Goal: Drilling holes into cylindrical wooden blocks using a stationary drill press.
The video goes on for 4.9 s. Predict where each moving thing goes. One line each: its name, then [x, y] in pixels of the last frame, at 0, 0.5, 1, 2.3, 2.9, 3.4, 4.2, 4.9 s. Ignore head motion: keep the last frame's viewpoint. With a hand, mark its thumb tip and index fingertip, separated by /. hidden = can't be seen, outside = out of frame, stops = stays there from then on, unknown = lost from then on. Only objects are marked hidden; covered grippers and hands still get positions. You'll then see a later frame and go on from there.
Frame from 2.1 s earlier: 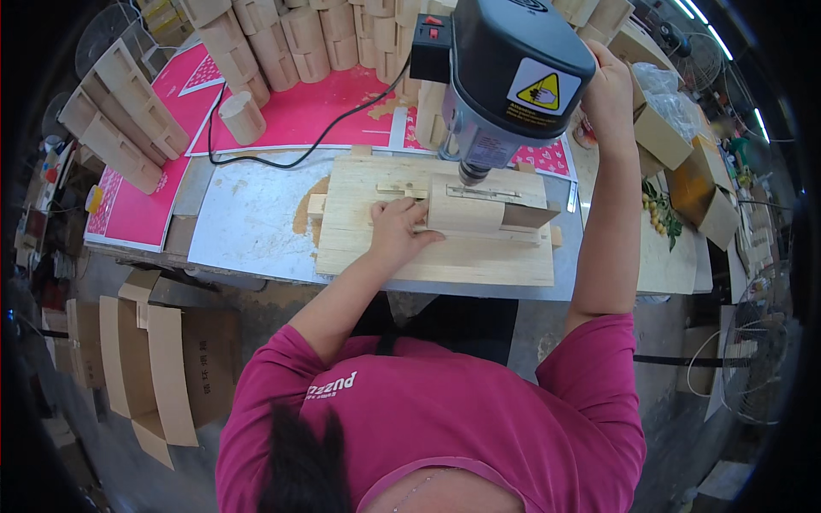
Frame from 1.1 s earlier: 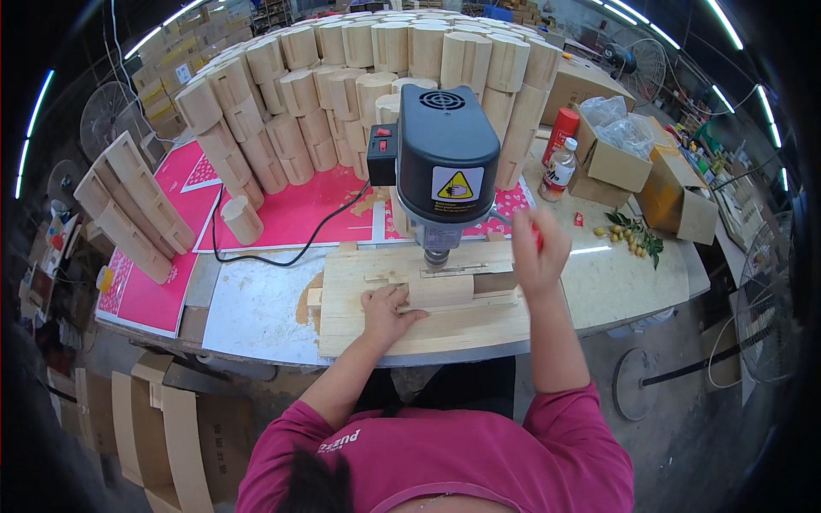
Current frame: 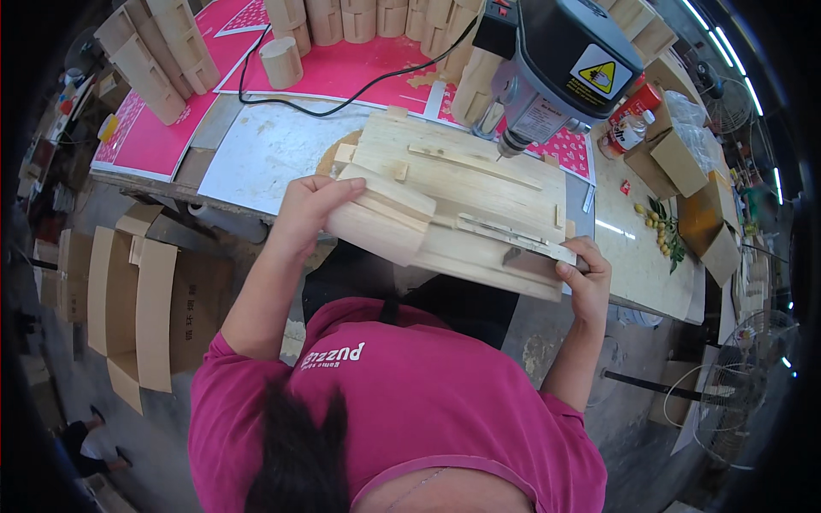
cylindrical wooden block: [381, 214] [452, 227] [486, 183] [467, 173] [494, 181] [492, 178] [498, 177] [410, 182]
wooden jig with metal guide: [529, 260] [513, 252] [536, 207] [527, 197] [550, 203] [547, 199] [549, 201] [520, 233]
drill press feed lever with red knob: [642, 85] [642, 85] [642, 85] [568, 172] [633, 88] [578, 150] [638, 92] [634, 84]
left hand: [360, 180]/[353, 197] [423, 219]/[417, 221] [448, 215]/[450, 176] [429, 202]/[434, 168] [458, 208]/[460, 178] [455, 205]/[457, 176] [472, 207]/[467, 184] [385, 206]/[382, 174]
right hand: [555, 263]/[559, 249] [524, 251]/[528, 236] [542, 207]/[551, 195] [565, 186]/[560, 176] [632, 54]/[630, 65] [596, 175]/[582, 169] [636, 70]/[632, 61] [542, 231]/[545, 220]

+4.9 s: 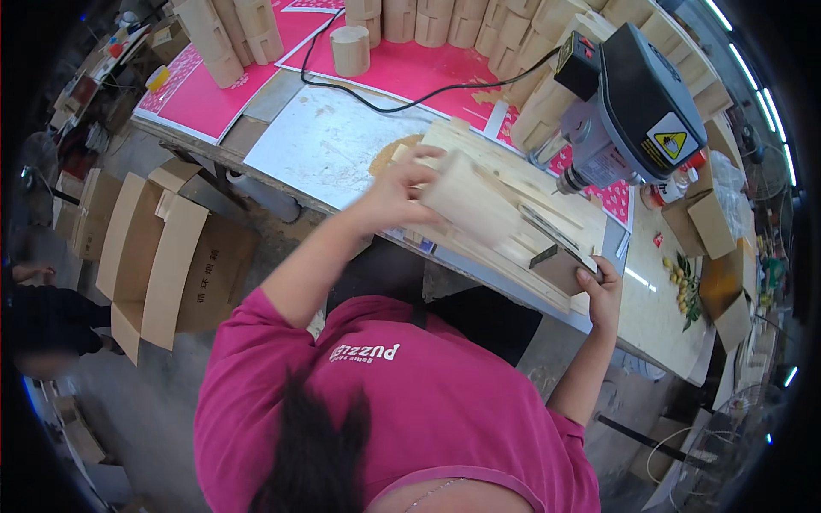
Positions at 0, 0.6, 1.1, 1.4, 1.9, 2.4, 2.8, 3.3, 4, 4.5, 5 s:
cylindrical wooden block: [470, 200] [284, 111] [249, 67] stops
cylindrical wooden block: [350, 50] [350, 50] [350, 50] [350, 50] [351, 48] [404, 131] [456, 224] [478, 235] [511, 235] [520, 200] [514, 198]
wooden jig with metal guide: [557, 269] [556, 286] [555, 294] [553, 293] [548, 286] [547, 286] [551, 268] [548, 269] [558, 264] [566, 234] [563, 233]
left hand: [439, 219]/[442, 186] [259, 105]/[267, 107] [254, 72]/[242, 63] [257, 58]/[231, 53] [368, 55]/[335, 54] [397, 113]/[402, 97] [472, 217]/[479, 199] [503, 211]/[501, 206] [481, 259]/[481, 212] [483, 223]/[487, 187] [476, 225]/[483, 195]
right hand: [578, 272]/[582, 262] [576, 295]/[585, 283] [579, 311]/[588, 295] [572, 310]/[582, 298] [566, 310]/[575, 295] [571, 301]/[578, 287] [568, 278]/[576, 263] [564, 275]/[571, 263] [565, 269]/[588, 255] [571, 235]/[590, 229] [673, 187]/[681, 174]

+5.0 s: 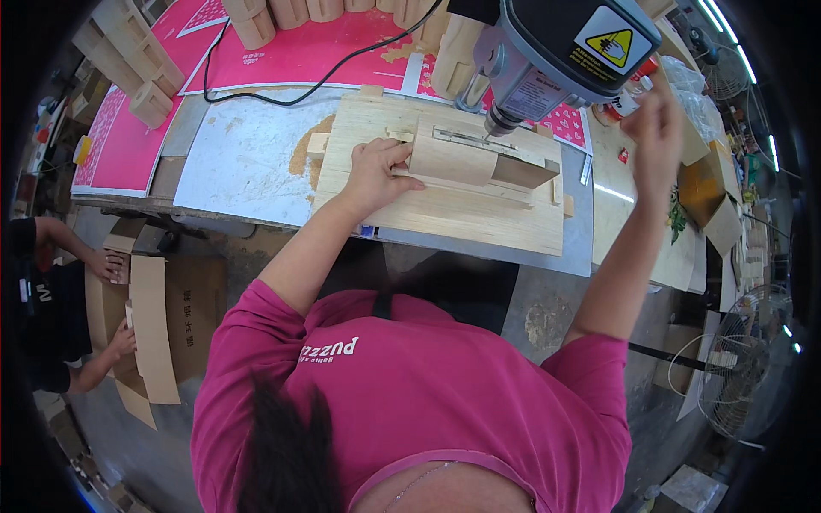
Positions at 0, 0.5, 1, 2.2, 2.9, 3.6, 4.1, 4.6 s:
cylindrical wooden block: [454, 150] [458, 150] [461, 151] [503, 158] [493, 153] [380, 202] [453, 196] [469, 153]
wooden jig with metal guide: [518, 174] [523, 175] [524, 176] [553, 184] [549, 175] [519, 242] [514, 229] [528, 175]
drill press feed lever with red knob: [645, 68] [626, 135] [580, 160] [585, 160] [621, 114] [651, 71] stops
left hand: [420, 190]/[420, 156] [420, 190]/[419, 155] [423, 189]/[424, 154] [467, 194]/[459, 170] [461, 185]/[445, 161] [352, 166]/[351, 191] [417, 208]/[412, 191] [432, 188]/[430, 145]
right hand: [634, 101]/[640, 85] [636, 123]/[628, 135] [576, 166]/[569, 161] [579, 174]/[571, 163] [563, 173]/[567, 154] [552, 247]/[555, 228] [526, 231]/[532, 215] [534, 176]/[544, 158]

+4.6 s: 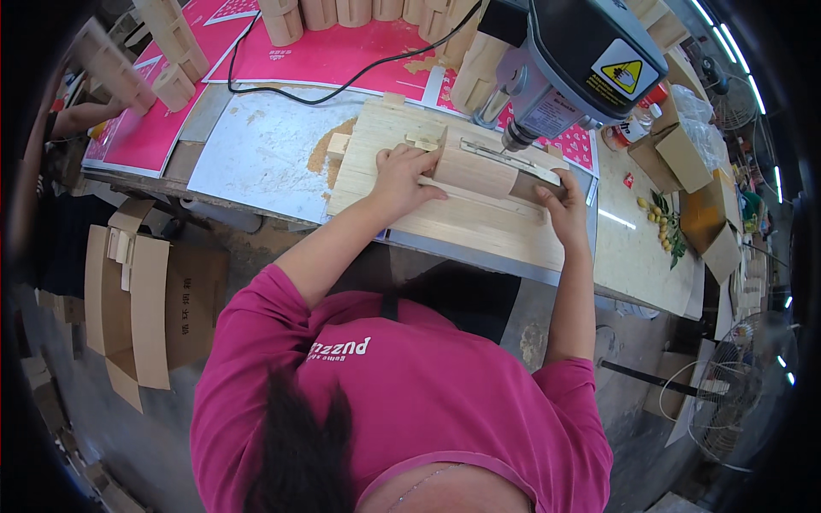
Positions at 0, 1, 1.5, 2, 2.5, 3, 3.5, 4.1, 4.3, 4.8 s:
cylindrical wooden block: [477, 164] [469, 161] [470, 162] [496, 171] [496, 169] [495, 170] [403, 205] [389, 216] [394, 212] [460, 210]
wooden jig with metal guide: [532, 189] [530, 187] [530, 189] [552, 197] [543, 193] [552, 196] [544, 251] [522, 253] [524, 256] [518, 237]
drill press feed lever with red knob: [654, 95] [606, 164] [615, 166] [654, 97] [579, 171] [654, 77] [652, 94] stops
left hand: [440, 196]/[441, 154] [432, 194]/[433, 156] [432, 195]/[434, 160] [457, 200]/[461, 165] [460, 200]/[462, 165] [470, 197]/[466, 167] [380, 216]/[366, 206] [366, 180]/[363, 203] [374, 176]/[370, 203] [426, 231]/[422, 201]
right hand: [538, 190]/[548, 173] [604, 174]/[597, 171] [618, 162]/[610, 162] [656, 108]/[642, 113] [569, 186]/[566, 174] [647, 67]/[635, 64] [568, 242]/[567, 230] [552, 251]/[552, 237] [555, 261]/[557, 244] [532, 237]/[537, 223]

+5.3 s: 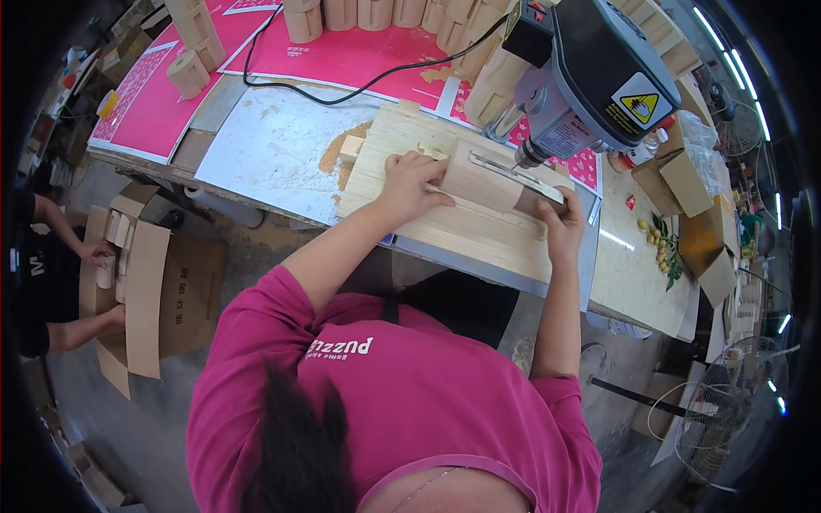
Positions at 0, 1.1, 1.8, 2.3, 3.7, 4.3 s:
cylindrical wooden block: [484, 178] [478, 176] [505, 187] [502, 185] [350, 194] [204, 155]
wooden jig with metal guide: [534, 203] [534, 204] [559, 217] [542, 210] [522, 271] [512, 267]
drill press feed lever with red knob: [663, 121] [590, 193] [678, 106] [586, 192] [666, 124] [666, 124]
left hand: [448, 205]/[450, 171] [442, 202]/[445, 168] [467, 211]/[472, 176] [467, 209]/[471, 175] [313, 183]/[331, 183] [192, 153]/[193, 156]
right hand: [543, 202]/[554, 187] [577, 203]/[575, 191] [664, 90]/[655, 101] [568, 200]/[568, 189] [544, 255]/[543, 243] [537, 255]/[539, 242]

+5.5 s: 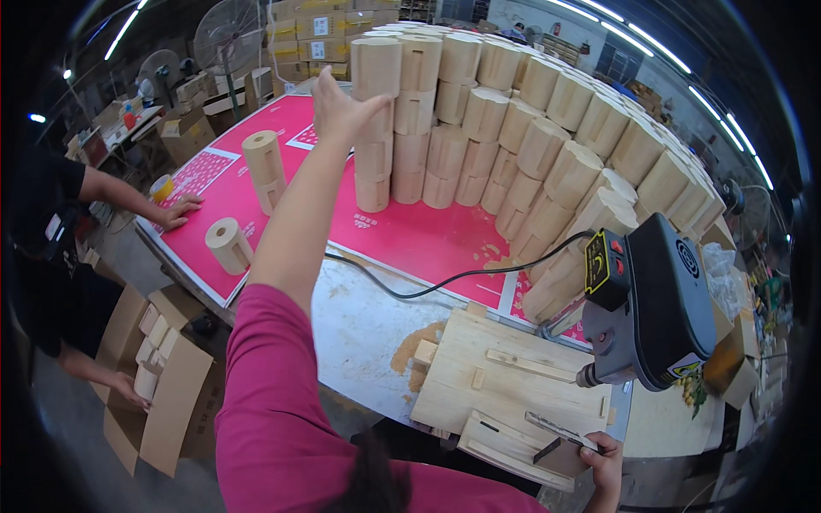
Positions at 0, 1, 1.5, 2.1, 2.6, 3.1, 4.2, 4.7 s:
cylindrical wooden block: [376, 69] [470, 411] [503, 436] [536, 412] [539, 378] [539, 381] [542, 383] [558, 384]
wooden jig with metal guide: [559, 455] [558, 435] [558, 433] [578, 421] [580, 390] [582, 395] [587, 397] [600, 398]
drill press feed lever with red knob: [698, 345] [698, 345] [698, 345] [698, 345] [698, 345] [709, 325] [700, 349] [696, 357]
left hand: [385, 100]/[329, 68] [438, 419]/[477, 368] [469, 438]/[514, 396] [494, 429]/[502, 397] [494, 400]/[503, 367] [495, 400]/[504, 371] [511, 400]/[519, 373] [515, 404]/[523, 375]
right hand: [581, 453]/[584, 443] [578, 441]/[586, 426] [571, 435]/[575, 420] [575, 419]/[584, 414] [585, 396]/[592, 391] [701, 286]/[696, 269] [707, 316]/[698, 312] [697, 329]/[688, 324]

